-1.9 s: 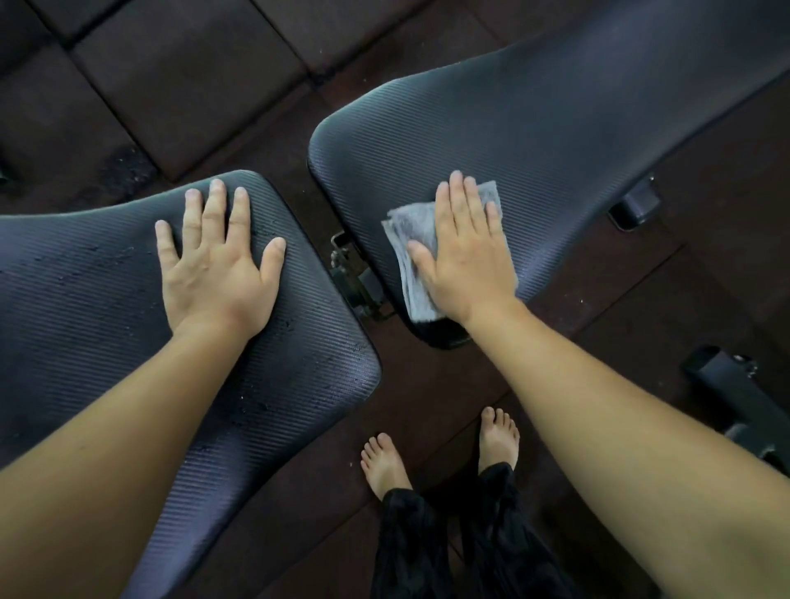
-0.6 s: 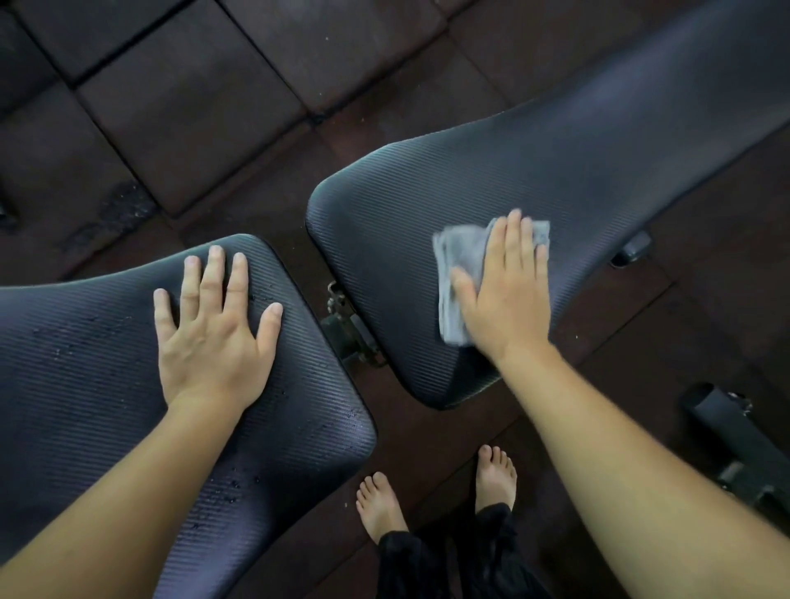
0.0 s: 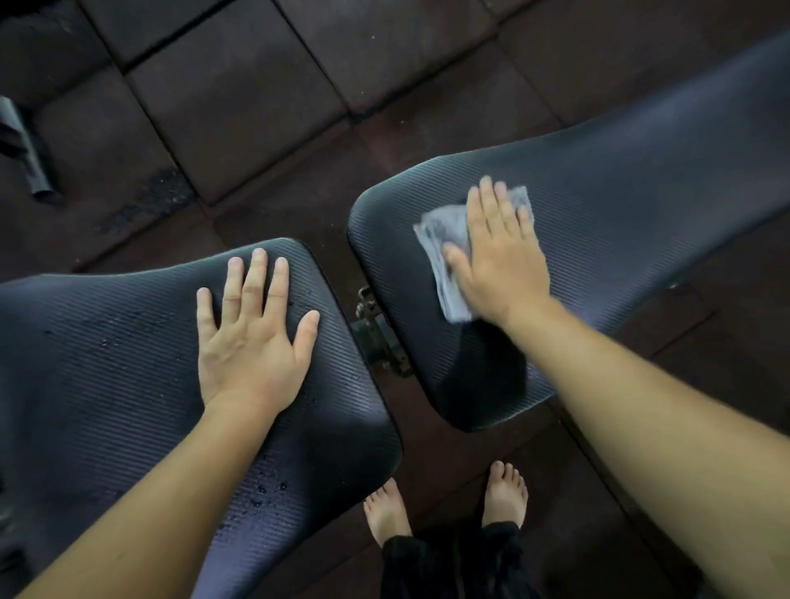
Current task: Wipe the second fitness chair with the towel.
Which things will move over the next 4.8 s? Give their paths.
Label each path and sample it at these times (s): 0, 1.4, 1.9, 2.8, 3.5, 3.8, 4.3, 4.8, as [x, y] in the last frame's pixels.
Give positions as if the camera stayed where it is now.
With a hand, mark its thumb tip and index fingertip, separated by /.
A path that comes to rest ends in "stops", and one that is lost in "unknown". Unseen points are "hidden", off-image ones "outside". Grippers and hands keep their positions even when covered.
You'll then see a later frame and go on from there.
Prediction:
gray towel: [476, 251] [435, 316] [445, 350] [452, 363] [230, 385] [225, 380] [238, 409] [242, 391]
left hand: [307, 309]/[270, 260] [308, 309]/[271, 260] [309, 310]/[273, 261] [447, 323]/[433, 314] [173, 364]/[158, 359] [156, 371]/[118, 322] [109, 404]/[68, 352] [109, 404]/[67, 351]
right hand: [449, 245]/[482, 194] [400, 320]/[418, 258] [424, 350]/[445, 285] [482, 324]/[494, 333] [230, 327]/[234, 327] [217, 327]/[223, 305] [187, 428]/[196, 352] [194, 415]/[200, 340]

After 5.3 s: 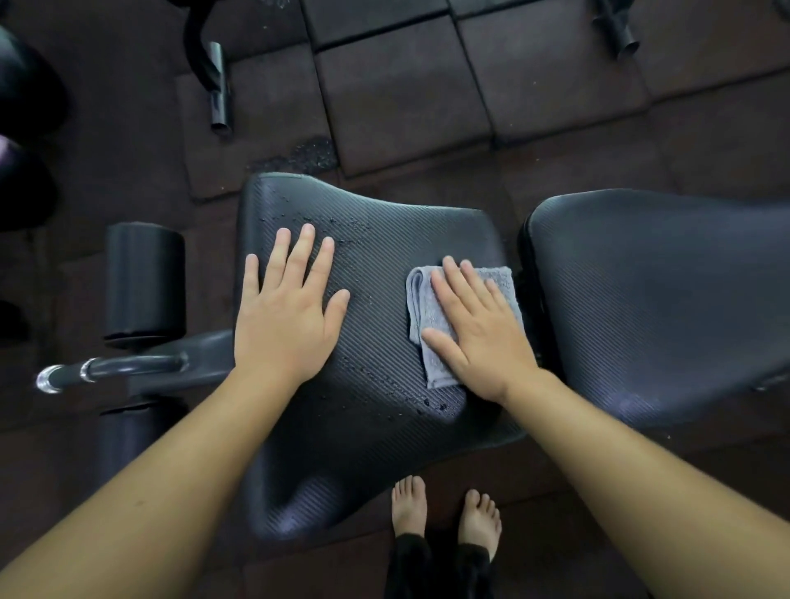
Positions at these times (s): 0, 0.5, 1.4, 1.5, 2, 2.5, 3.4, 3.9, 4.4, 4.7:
gray towel: [464, 324] [482, 311] [456, 373] [470, 353] [457, 353] [457, 373] [489, 363] [458, 336] [395, 254] [347, 256]
left hand: [338, 288]/[317, 239] [338, 288]/[316, 239] [339, 287]/[319, 237] [338, 288]/[318, 238] [340, 288]/[318, 239] [339, 286]/[319, 237] [340, 288]/[318, 238] [338, 287]/[318, 237] [319, 280]/[288, 224] [247, 292]/[222, 236]
right hand: [427, 315]/[438, 261] [445, 311]/[458, 257] [418, 356]/[448, 308] [433, 334]/[477, 302] [444, 336]/[472, 296] [417, 360]/[436, 306] [465, 341]/[508, 313] [419, 315]/[455, 274] [349, 255]/[363, 207] [296, 250]/[306, 202]

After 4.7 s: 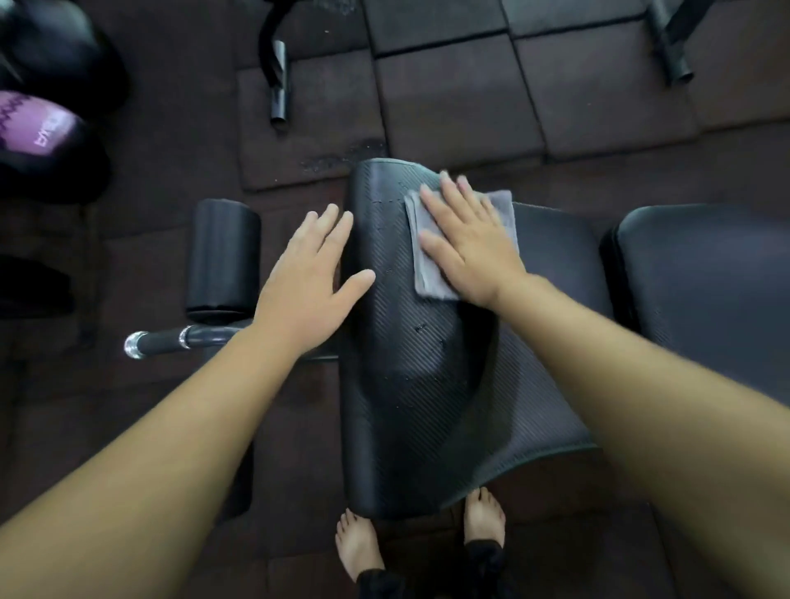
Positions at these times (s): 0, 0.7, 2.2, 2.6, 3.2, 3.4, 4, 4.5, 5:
gray towel: [463, 243] [398, 235] [389, 336] [392, 377] [398, 375] [408, 447] [489, 372] [483, 346] [444, 298]
left hand: [368, 269]/[343, 214] [346, 307]/[336, 250] [340, 409]/[335, 347] [342, 430]/[336, 366] [341, 450]/[334, 382] [342, 453]/[336, 383] [342, 461]/[338, 386] stops
right hand: [421, 232]/[423, 189] [350, 237]/[356, 183] [341, 347]/[344, 280] [345, 383]/[353, 314] [349, 374]/[375, 308] [360, 444]/[378, 371] [448, 346]/[497, 311] [438, 339]/[475, 295] [402, 303]/[407, 245]

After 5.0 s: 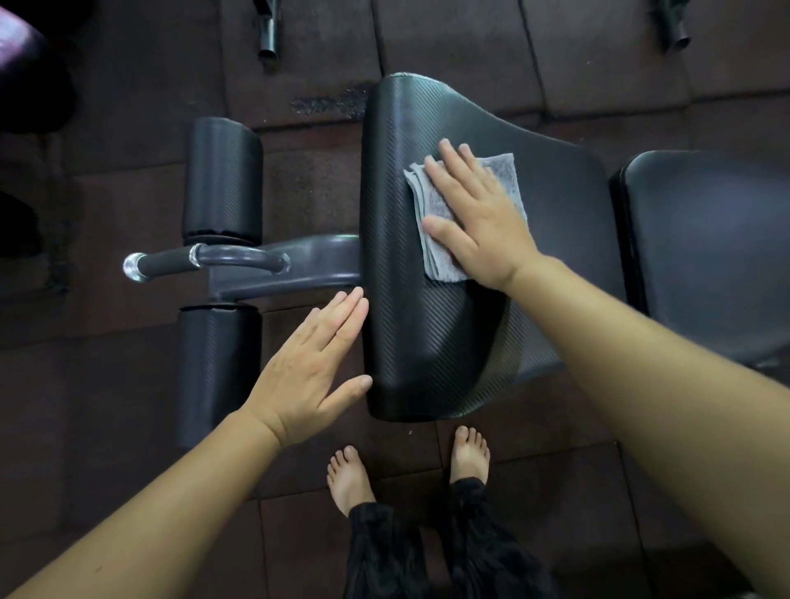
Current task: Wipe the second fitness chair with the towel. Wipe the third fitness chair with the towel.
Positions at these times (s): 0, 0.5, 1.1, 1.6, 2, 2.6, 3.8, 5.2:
gray towel: [468, 217] [525, 228] [459, 234] [415, 168] [421, 319] [427, 339] [423, 321] hidden
left hand: [369, 372]/[361, 301] [369, 372]/[361, 303] [369, 372]/[359, 301] [370, 377]/[355, 297] [366, 384]/[354, 296] [368, 383]/[354, 296] [384, 310]/[362, 309] unknown
right hand: [426, 220]/[431, 163] [493, 209]/[505, 164] [403, 213]/[418, 158] [365, 181]/[373, 122] [377, 345]/[378, 275] [377, 348]/[391, 280] [472, 307]/[468, 303] unknown

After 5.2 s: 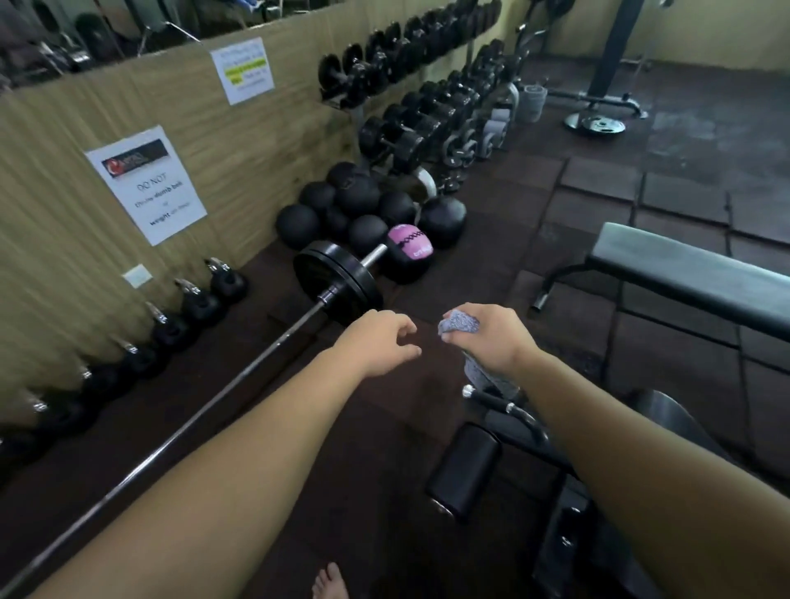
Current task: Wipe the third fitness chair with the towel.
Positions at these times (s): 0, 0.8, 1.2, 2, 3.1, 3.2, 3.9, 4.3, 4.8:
gray towel: [476, 352] [432, 199] [513, 164] [775, 187] outside outside outside outside outside
left hand: [420, 351]/[415, 332] [386, 209]/[390, 201] [470, 168]/[475, 167] [723, 184]/[730, 187] outside outside outside outside outside
right hand: [446, 337]/[445, 328] [414, 186]/[418, 185] [501, 148]/[505, 149] [777, 168]/[782, 171] outside outside outside outside outside

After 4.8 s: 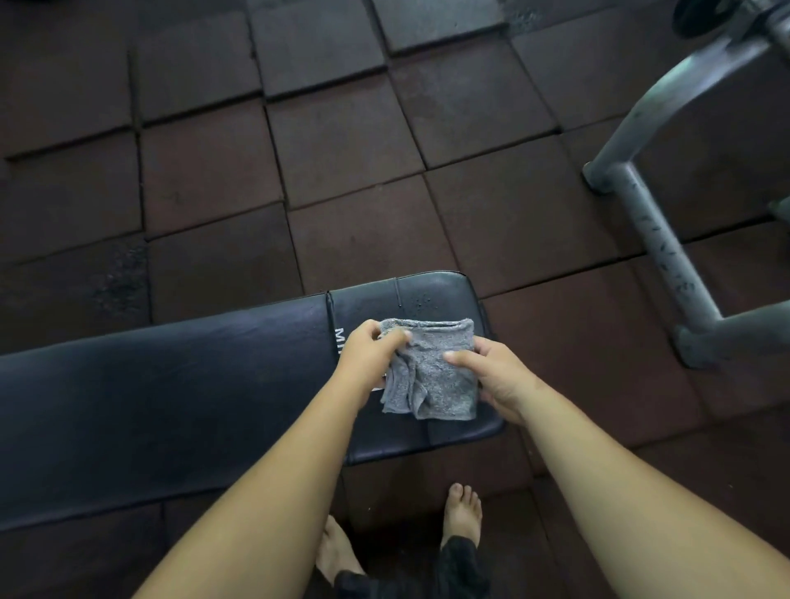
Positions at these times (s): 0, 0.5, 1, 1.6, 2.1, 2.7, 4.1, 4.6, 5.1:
gray towel: [428, 368] [432, 341] [433, 341] [444, 348] [448, 357] [446, 381] [379, 361] [423, 296] [435, 304]
left hand: [409, 336]/[388, 344] [396, 336]/[394, 322] [354, 354]/[337, 319] [353, 358]/[336, 322] [353, 358]/[335, 323] [352, 356]/[336, 320] [314, 367]/[302, 331] stops
right hand: [443, 358]/[438, 349] [458, 336]/[468, 313] [400, 343]/[408, 306] [413, 355]/[419, 317] [420, 375]/[421, 336] [411, 386]/[418, 346] [347, 353]/[356, 317] [389, 284]/[407, 263] [393, 301]/[412, 272]

